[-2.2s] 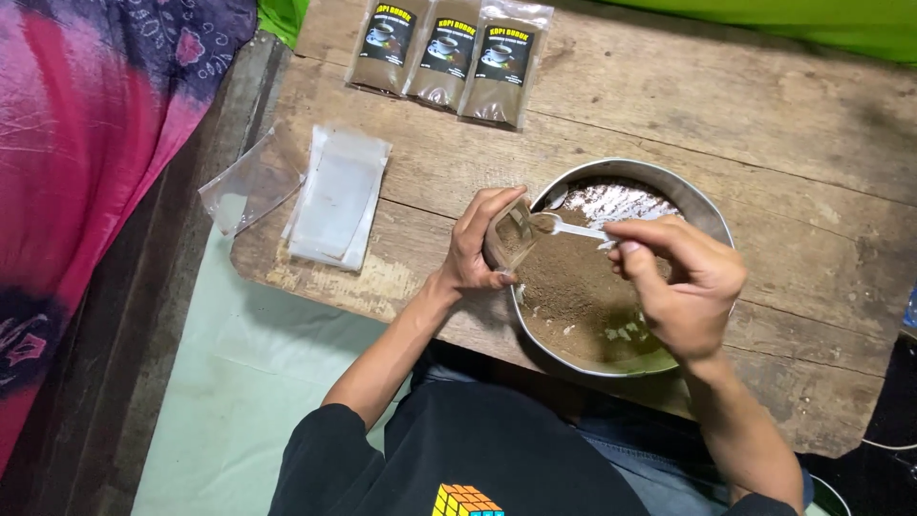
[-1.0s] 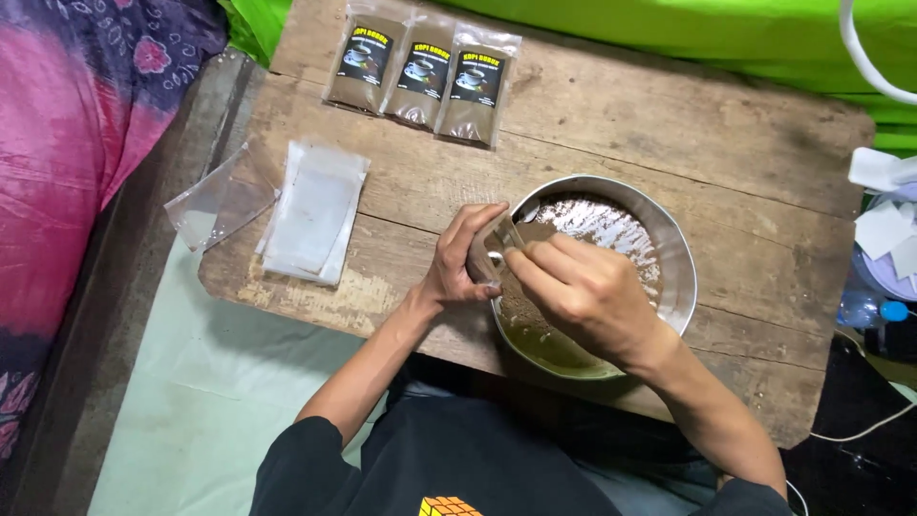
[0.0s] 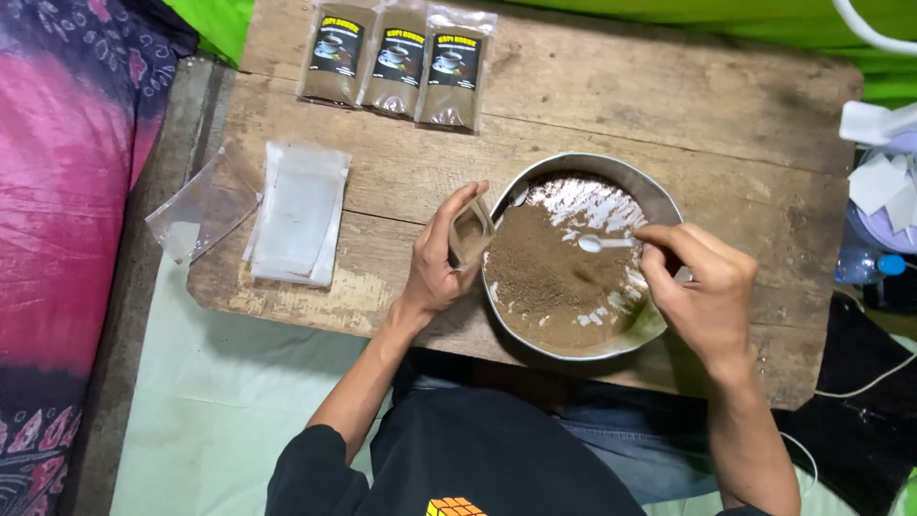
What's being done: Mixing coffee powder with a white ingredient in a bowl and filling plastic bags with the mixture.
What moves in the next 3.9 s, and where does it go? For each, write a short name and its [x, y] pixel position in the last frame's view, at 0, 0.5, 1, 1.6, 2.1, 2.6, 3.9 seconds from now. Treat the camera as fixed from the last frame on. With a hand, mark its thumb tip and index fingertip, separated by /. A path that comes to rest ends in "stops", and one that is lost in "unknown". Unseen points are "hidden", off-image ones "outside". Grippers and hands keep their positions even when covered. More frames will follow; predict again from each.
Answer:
clear plastic bag partly filled with coffee powder: [470, 234] [437, 229] [411, 224] [533, 245] [562, 242] [563, 251] [572, 246]
small white plastic spoon: [612, 244] [608, 282] [603, 289] stops
left hand: [492, 238]/[473, 187] [475, 230]/[443, 199] [446, 237]/[408, 217] [564, 286]/[536, 214] [562, 284]/[550, 254] [580, 291]/[562, 257] [566, 277]/[545, 268]
right hand: [656, 247]/[636, 228] [633, 282]/[619, 281] [628, 296]/[614, 293] [554, 297]/[555, 281] [561, 291]/[566, 285] [568, 295]/[573, 291] [569, 278]/[576, 270]

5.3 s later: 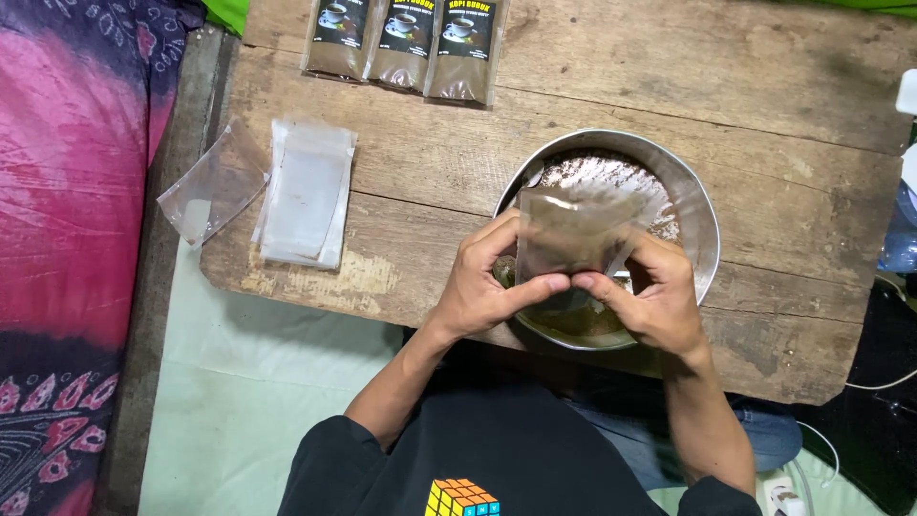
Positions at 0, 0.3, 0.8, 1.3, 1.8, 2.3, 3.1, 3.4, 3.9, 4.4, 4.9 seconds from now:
clear plastic bag partly filled with coffee powder: [573, 236] [573, 245] [586, 249] [582, 291] [421, 261] [427, 232] [460, 217] [472, 211] [493, 201] stops
small white plastic spoon: [620, 274] [620, 274] [620, 274] [620, 274] [620, 274] [613, 264] [622, 259] [636, 247] [616, 246] [631, 242] [551, 213]
left hand: [572, 283]/[557, 246] [568, 278]/[558, 249] [578, 279]/[570, 257] [609, 348]/[647, 257] [452, 267]/[440, 207] [457, 244]/[415, 169] [499, 257]/[469, 155] [512, 252]/[479, 150] [518, 255]/[506, 134] [509, 258]/[506, 141] [508, 260]/[505, 145]
right hand: [578, 276]/[588, 270] [579, 278]/[582, 257] [590, 280]/[595, 253] [591, 309]/[587, 289] [752, 291]/[704, 302] [644, 281]/[644, 263] [651, 276]/[643, 263] [672, 266]/[656, 253] [647, 267]/[631, 254] [665, 264]/[646, 250] [609, 250]/[586, 236]

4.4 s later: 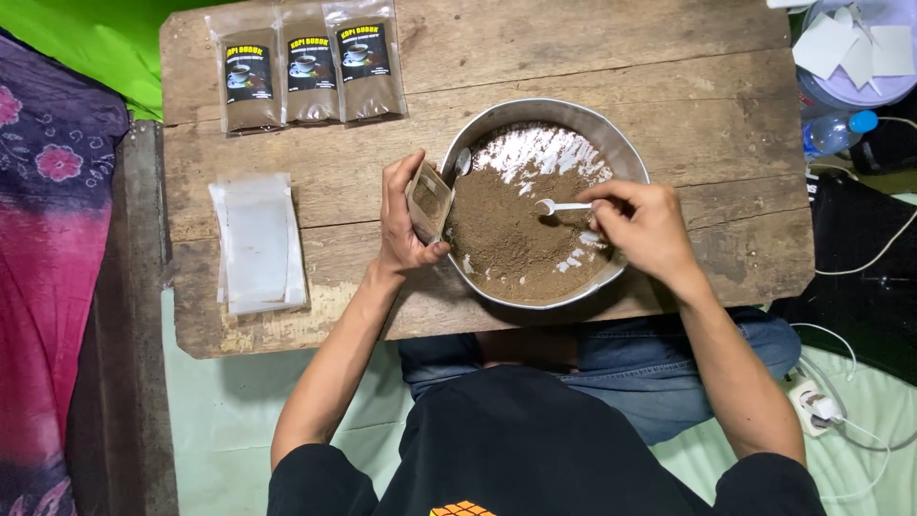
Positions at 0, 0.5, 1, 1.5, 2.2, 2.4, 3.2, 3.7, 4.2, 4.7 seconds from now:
small white plastic spoon: [569, 206] [472, 192] [547, 186] [552, 205] [475, 186] [461, 183] [532, 192] [549, 182] [452, 185] [532, 176]
right hand: [598, 211]/[577, 204] [519, 199]/[494, 192] [586, 189]/[566, 185] [578, 208]/[561, 205] [526, 195]/[499, 185] [514, 208]/[490, 199] [555, 194]/[538, 190] [584, 180]/[566, 173] [500, 202]/[473, 193] [570, 178]/[546, 170]

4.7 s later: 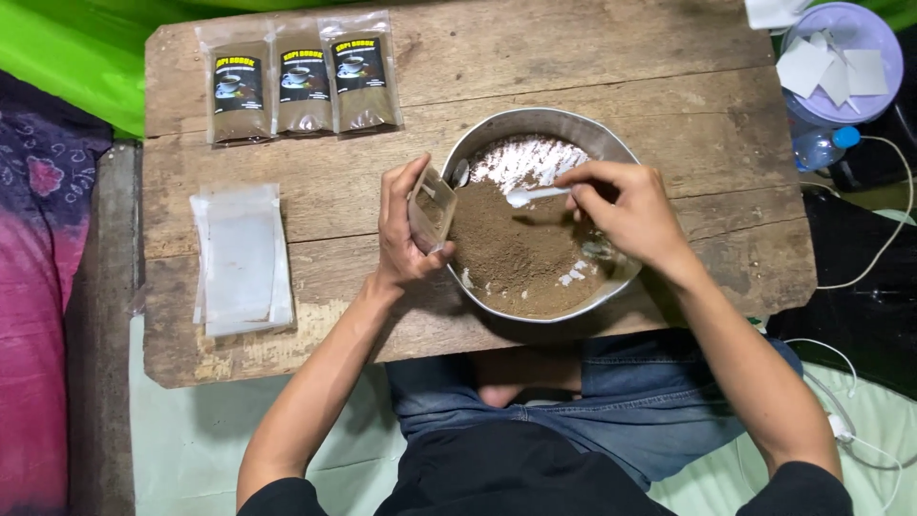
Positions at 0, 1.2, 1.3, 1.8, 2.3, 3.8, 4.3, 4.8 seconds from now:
small white plastic spoon: [540, 193] [543, 185] [536, 186] [463, 183] [591, 181] hidden hidden [591, 209]
right hand: [580, 192]/[558, 185] [577, 173]/[561, 169] [573, 172]/[555, 168] [520, 192]/[497, 193] [625, 181]/[608, 175] [575, 212]/[572, 217] [610, 210]/[610, 203] [614, 220]/[610, 223]

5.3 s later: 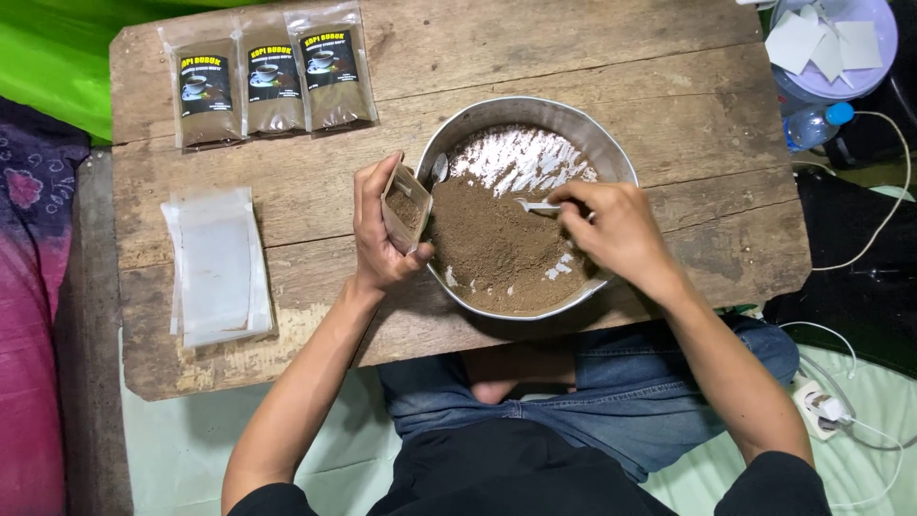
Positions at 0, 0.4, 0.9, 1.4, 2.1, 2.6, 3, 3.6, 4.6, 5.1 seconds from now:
small white plastic spoon: [542, 206] [546, 191] [454, 181] [530, 168] [541, 181] [467, 169] [491, 149] [521, 190] [456, 179] [531, 186]
right hand: [569, 209]/[553, 204] [579, 194]/[562, 188] [510, 178]/[485, 168] [575, 168]/[552, 161] [573, 173]/[553, 173] [526, 158]/[501, 143] [544, 160]/[524, 148] [548, 183]/[529, 183] [517, 211]/[495, 186] [561, 181]/[549, 183]

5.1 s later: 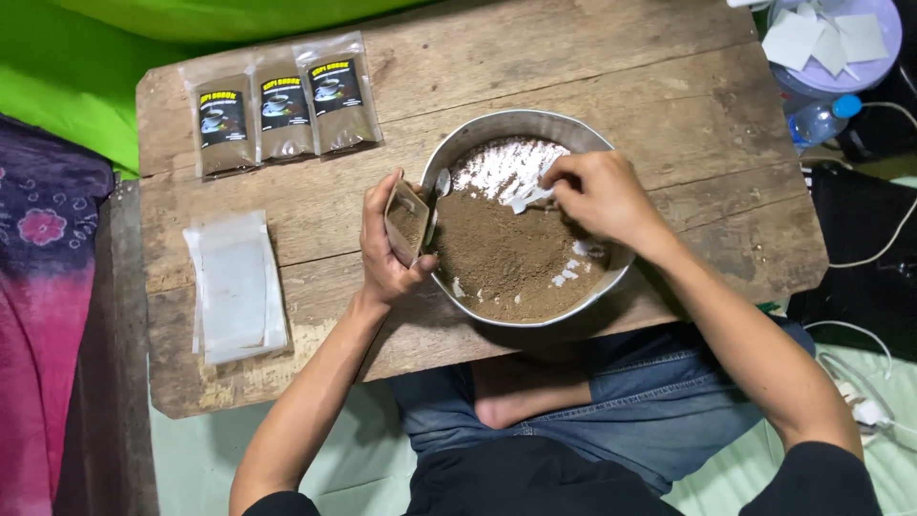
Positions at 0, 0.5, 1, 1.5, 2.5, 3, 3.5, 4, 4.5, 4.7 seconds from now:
small white plastic spoon: [533, 198] [545, 185] [441, 192] [521, 180] [521, 188] [437, 181] [497, 184] [499, 184] [491, 188] [452, 193]
right hand: [562, 192]/[550, 194] [576, 172]/[557, 171] [488, 192]/[458, 180] [559, 178]/[536, 170] [556, 173]/[537, 171] [504, 215]/[487, 196] [530, 172]/[513, 173] [530, 171]/[512, 170] [530, 172]/[506, 165] [503, 180]/[471, 170]

